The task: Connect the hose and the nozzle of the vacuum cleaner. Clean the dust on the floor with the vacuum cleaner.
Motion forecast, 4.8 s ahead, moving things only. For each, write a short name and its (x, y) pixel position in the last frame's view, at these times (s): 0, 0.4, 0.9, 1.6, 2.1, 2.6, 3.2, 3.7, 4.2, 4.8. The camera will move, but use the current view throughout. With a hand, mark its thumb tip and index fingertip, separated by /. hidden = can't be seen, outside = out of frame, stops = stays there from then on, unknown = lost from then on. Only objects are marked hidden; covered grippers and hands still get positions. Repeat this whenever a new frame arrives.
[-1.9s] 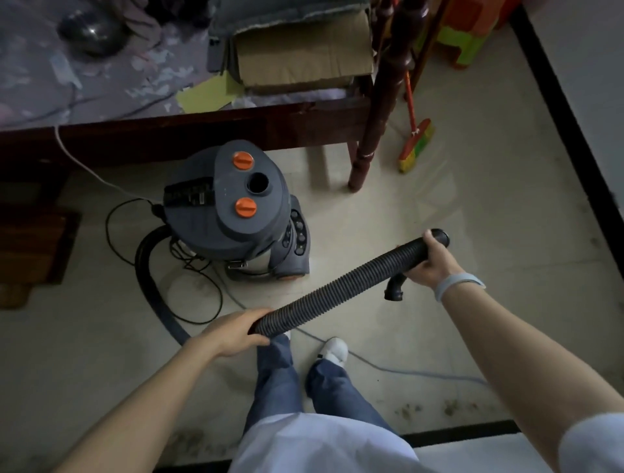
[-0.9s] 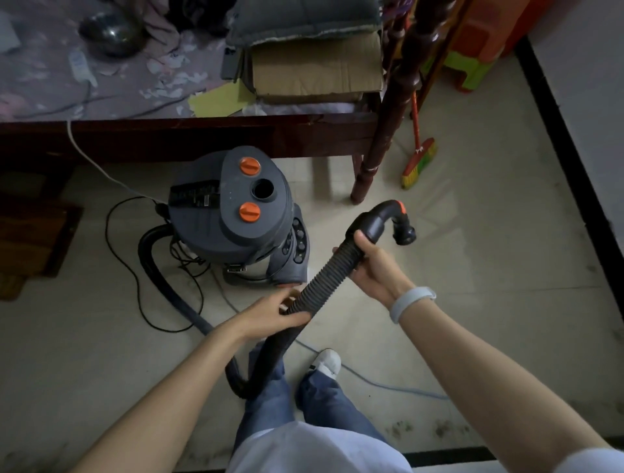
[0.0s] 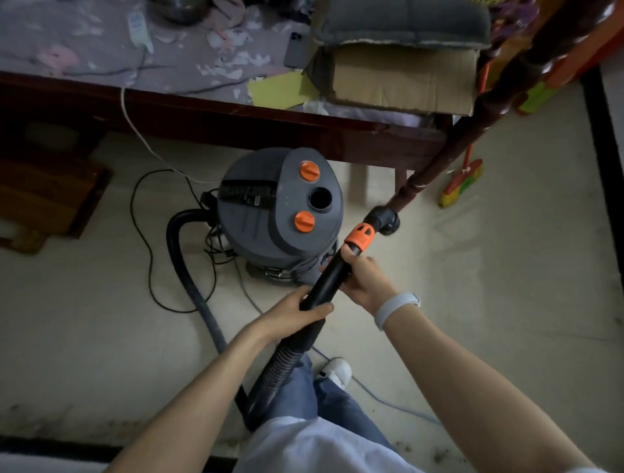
black vacuum hose with orange-collared handle and nozzle: (324, 291) (282, 278) (277, 286) (290, 276) (297, 275) (315, 279) (496, 280) outside outside outside
left hand: (333, 308)/(328, 300) (268, 315)/(267, 299) (256, 310)/(259, 294) (267, 298)/(271, 284) (276, 298)/(279, 281) (299, 308)/(301, 293) (472, 308)/(472, 292) outside outside outside
right hand: (339, 249)/(334, 256) (341, 236)/(338, 245) (301, 220)/(310, 217) (309, 174)/(315, 166) (307, 164)/(313, 166) (349, 229)/(364, 236) (527, 245)/(525, 252) outside outside outside

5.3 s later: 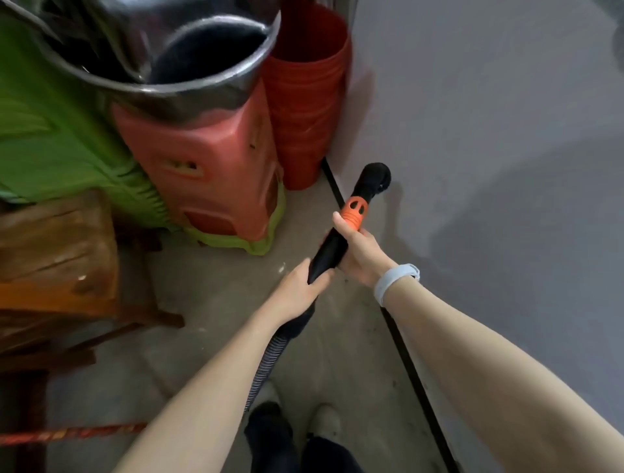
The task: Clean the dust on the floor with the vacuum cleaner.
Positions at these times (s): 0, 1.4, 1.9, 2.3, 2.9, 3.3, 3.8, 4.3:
black vacuum hose with orange-collared handle and nozzle: (329, 254) (306, 314) (304, 289) (312, 275) (318, 301) (321, 326) (305, 308) (307, 280)
left hand: (331, 269)/(320, 278) (307, 319)/(302, 326) (306, 295)/(301, 299) (312, 284)/(307, 284) (316, 311)/(311, 310) (317, 336)/(313, 335) (302, 320)/(298, 319) (307, 289)/(303, 289)
right hand: (330, 217)/(331, 228) (313, 299)/(310, 304) (308, 270)/(308, 278) (317, 253)/(317, 261) (327, 279)/(326, 284) (335, 306)/(334, 311) (313, 288)/(313, 294) (312, 258)/(312, 264)

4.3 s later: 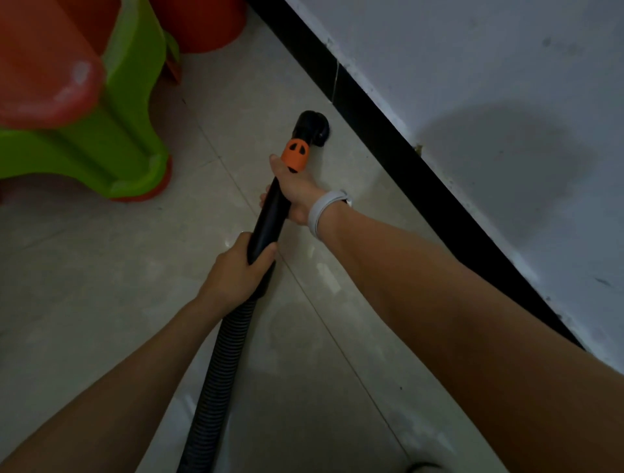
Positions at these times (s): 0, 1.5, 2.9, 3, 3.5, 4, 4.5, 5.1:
black vacuum hose with orange-collared handle and nozzle: (270, 219) (340, 419) (327, 345) (337, 353) (432, 463) outside (347, 443) outside
left hand: (274, 241)/(264, 244) (332, 457)/(321, 434) (325, 381)/(317, 366) (333, 388)/(327, 371) outside outside outside/(326, 450) outside
right hand: (267, 160)/(272, 179) (378, 363)/(373, 379) (345, 287)/(350, 301) (354, 294)/(357, 307) (477, 415)/(469, 426) outside (391, 391)/(388, 408) outside

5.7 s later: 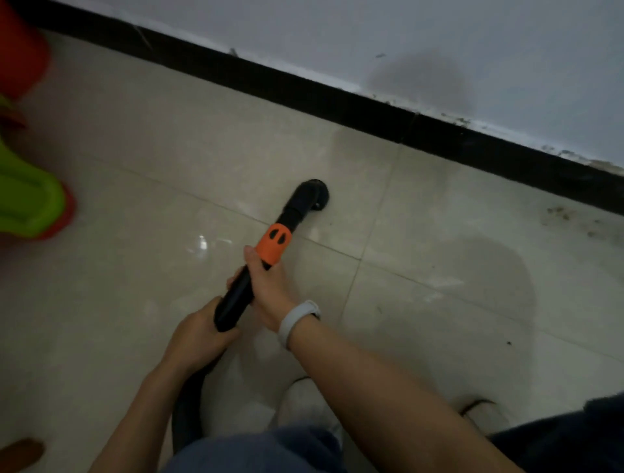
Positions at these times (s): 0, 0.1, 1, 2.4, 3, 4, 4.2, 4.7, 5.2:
black vacuum hose with orange-collared handle and nozzle: (237, 297) (225, 307) (236, 302) (218, 303) (390, 310) (453, 268) (467, 272) (505, 301) (516, 297)
left hand: (242, 329)/(231, 311) (228, 341)/(223, 316) (243, 335)/(239, 312) (239, 327)/(227, 321) (366, 337)/(379, 324) (443, 298)/(436, 279) (458, 303)/(442, 280) (511, 317)/(502, 318) (535, 328)/(523, 322)
right hand: (242, 250)/(246, 264) (229, 260)/(233, 273) (229, 253)/(236, 267) (188, 261)/(201, 274) (420, 275)/(413, 287) (466, 235)/(472, 244) (481, 240)/(487, 246) (503, 257)/(501, 262) (505, 262)/(509, 268)

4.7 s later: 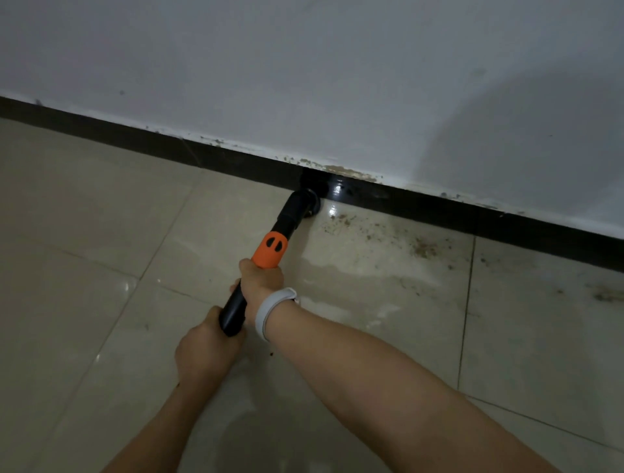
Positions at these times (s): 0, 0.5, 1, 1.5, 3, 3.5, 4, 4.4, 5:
black vacuum hose with orange-collared handle and nozzle: (237, 307) (233, 301) (272, 308) (304, 326) (298, 329) (221, 338) (246, 340) (285, 346) (360, 356)
left hand: (240, 323)/(227, 325) (246, 333)/(240, 327) (276, 341)/(271, 338) (311, 361)/(303, 356) (301, 366)/(295, 364) (234, 376)/(224, 374) (252, 384)/(243, 379) (289, 395)/(279, 384) (360, 402)/(348, 396)
right hand: (237, 263)/(242, 269) (224, 266)/(232, 273) (265, 274)/(269, 284) (303, 281)/(307, 292) (295, 284)/(300, 293) (212, 296)/(218, 305) (245, 295)/(249, 305) (288, 299)/(290, 311) (366, 311)/(368, 322)

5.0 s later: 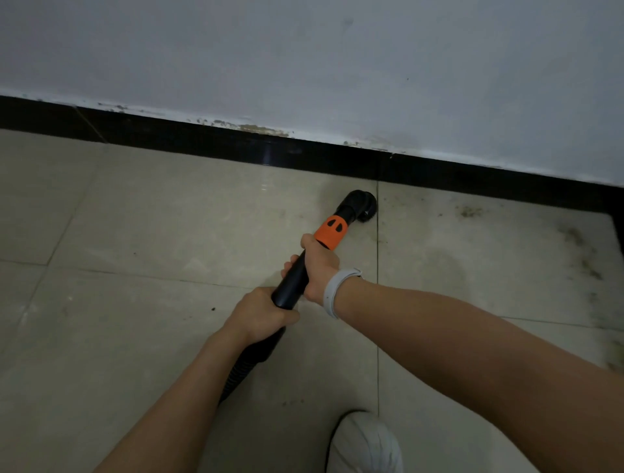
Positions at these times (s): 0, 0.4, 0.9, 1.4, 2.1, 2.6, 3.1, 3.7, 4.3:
black vacuum hose with orange-collared handle and nozzle: (293, 281) (312, 265) (306, 263) (301, 257) (213, 263) (145, 258) (196, 320) (304, 314) (228, 339)
left hand: (298, 316)/(287, 314) (313, 297)/(307, 292) (306, 296)/(297, 290) (302, 290)/(294, 281) (215, 292)/(206, 291) (160, 288)/(150, 289) (198, 357)/(190, 354) (293, 347)/(286, 337) (216, 375)/(214, 366)
right hand: (294, 244)/(297, 253) (310, 233)/(314, 240) (307, 229)/(310, 238) (302, 226)/(306, 232) (202, 230)/(208, 237) (122, 228)/(132, 232) (194, 282)/(202, 288) (307, 281)/(312, 287) (237, 301)/(242, 307)

